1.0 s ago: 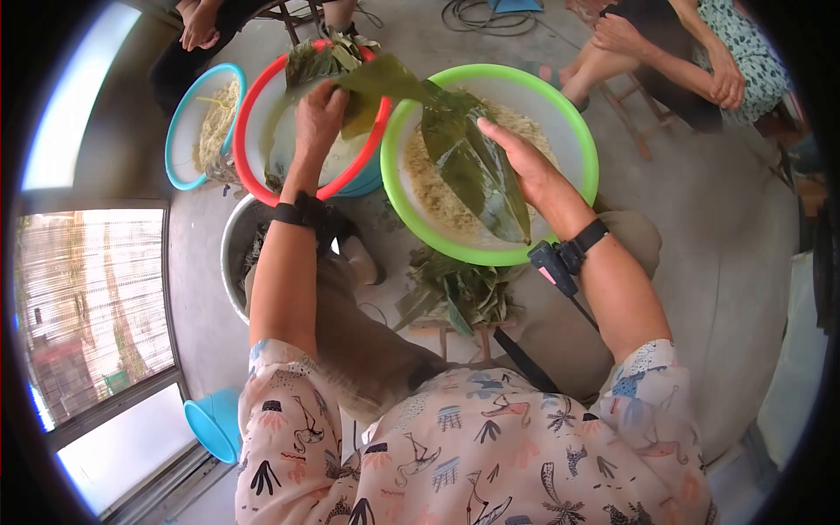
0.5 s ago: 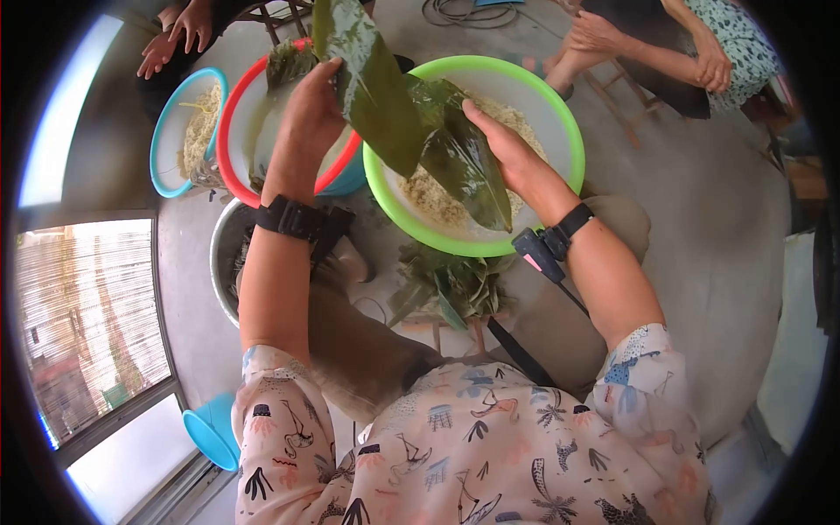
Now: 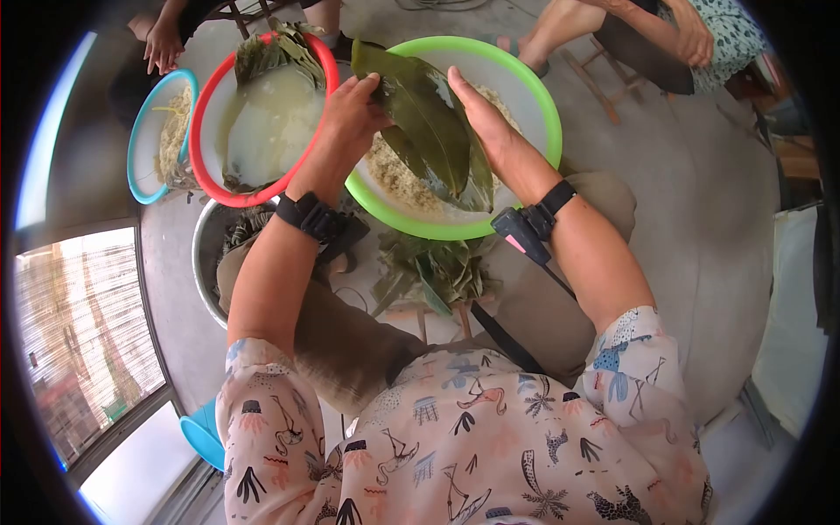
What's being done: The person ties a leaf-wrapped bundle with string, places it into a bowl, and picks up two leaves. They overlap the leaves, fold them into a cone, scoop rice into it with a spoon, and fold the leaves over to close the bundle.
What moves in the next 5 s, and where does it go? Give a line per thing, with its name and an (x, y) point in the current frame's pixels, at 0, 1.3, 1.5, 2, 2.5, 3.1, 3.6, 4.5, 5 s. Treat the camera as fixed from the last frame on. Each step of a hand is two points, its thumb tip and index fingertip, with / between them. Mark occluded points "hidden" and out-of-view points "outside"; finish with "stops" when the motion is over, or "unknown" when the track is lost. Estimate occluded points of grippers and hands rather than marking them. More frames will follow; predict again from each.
green bamboo leaf: (420, 115) (434, 134) (436, 137) (445, 151) (442, 144) (450, 142) (420, 131) (404, 125) (413, 151)
green bamboo leaf: (472, 164) (477, 156) (480, 159) (478, 169) hidden hidden hidden (455, 173) hidden
left hand: (381, 75)/(388, 75) (393, 117)/(418, 92) (397, 122)/(417, 98) (412, 135)/(447, 92) (415, 150)/(445, 122) (451, 176)/(446, 134) (358, 73)/(412, 78) (354, 92)/(377, 80) (377, 110)/(385, 99)
right hand: (456, 69)/(418, 83) (456, 73)/(419, 88) (455, 74)/(420, 88) (454, 74)/(423, 86) (457, 71)/(419, 86) (442, 96)/(428, 100) (440, 107)/(420, 107) (436, 143)/(430, 130) (431, 153)/(420, 141)

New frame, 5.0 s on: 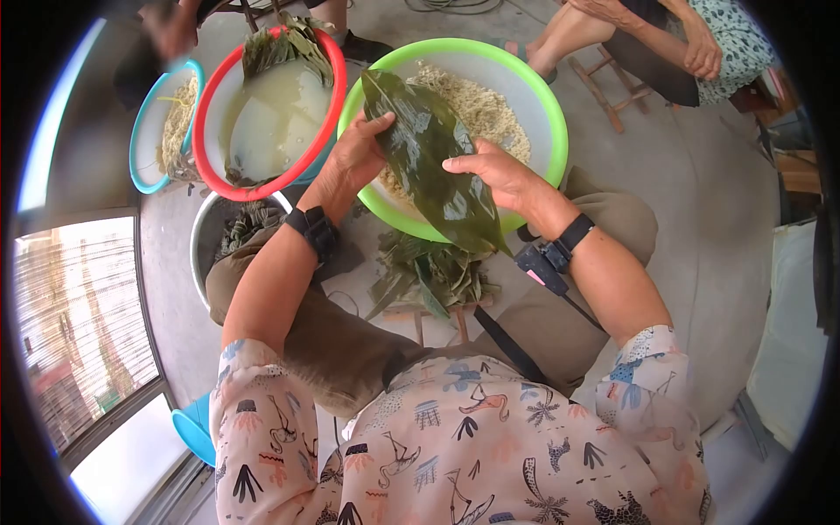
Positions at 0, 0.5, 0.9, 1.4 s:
green bamboo leaf: (427, 157) (428, 177) (426, 182) (428, 173)
left hand: (392, 114)/(400, 102) (403, 112)/(412, 98) (409, 123)/(418, 108) (406, 120)/(413, 92)
right hand: (446, 161)/(434, 148) (446, 135)/(433, 127) (441, 135)/(435, 130) (444, 128)/(442, 122)

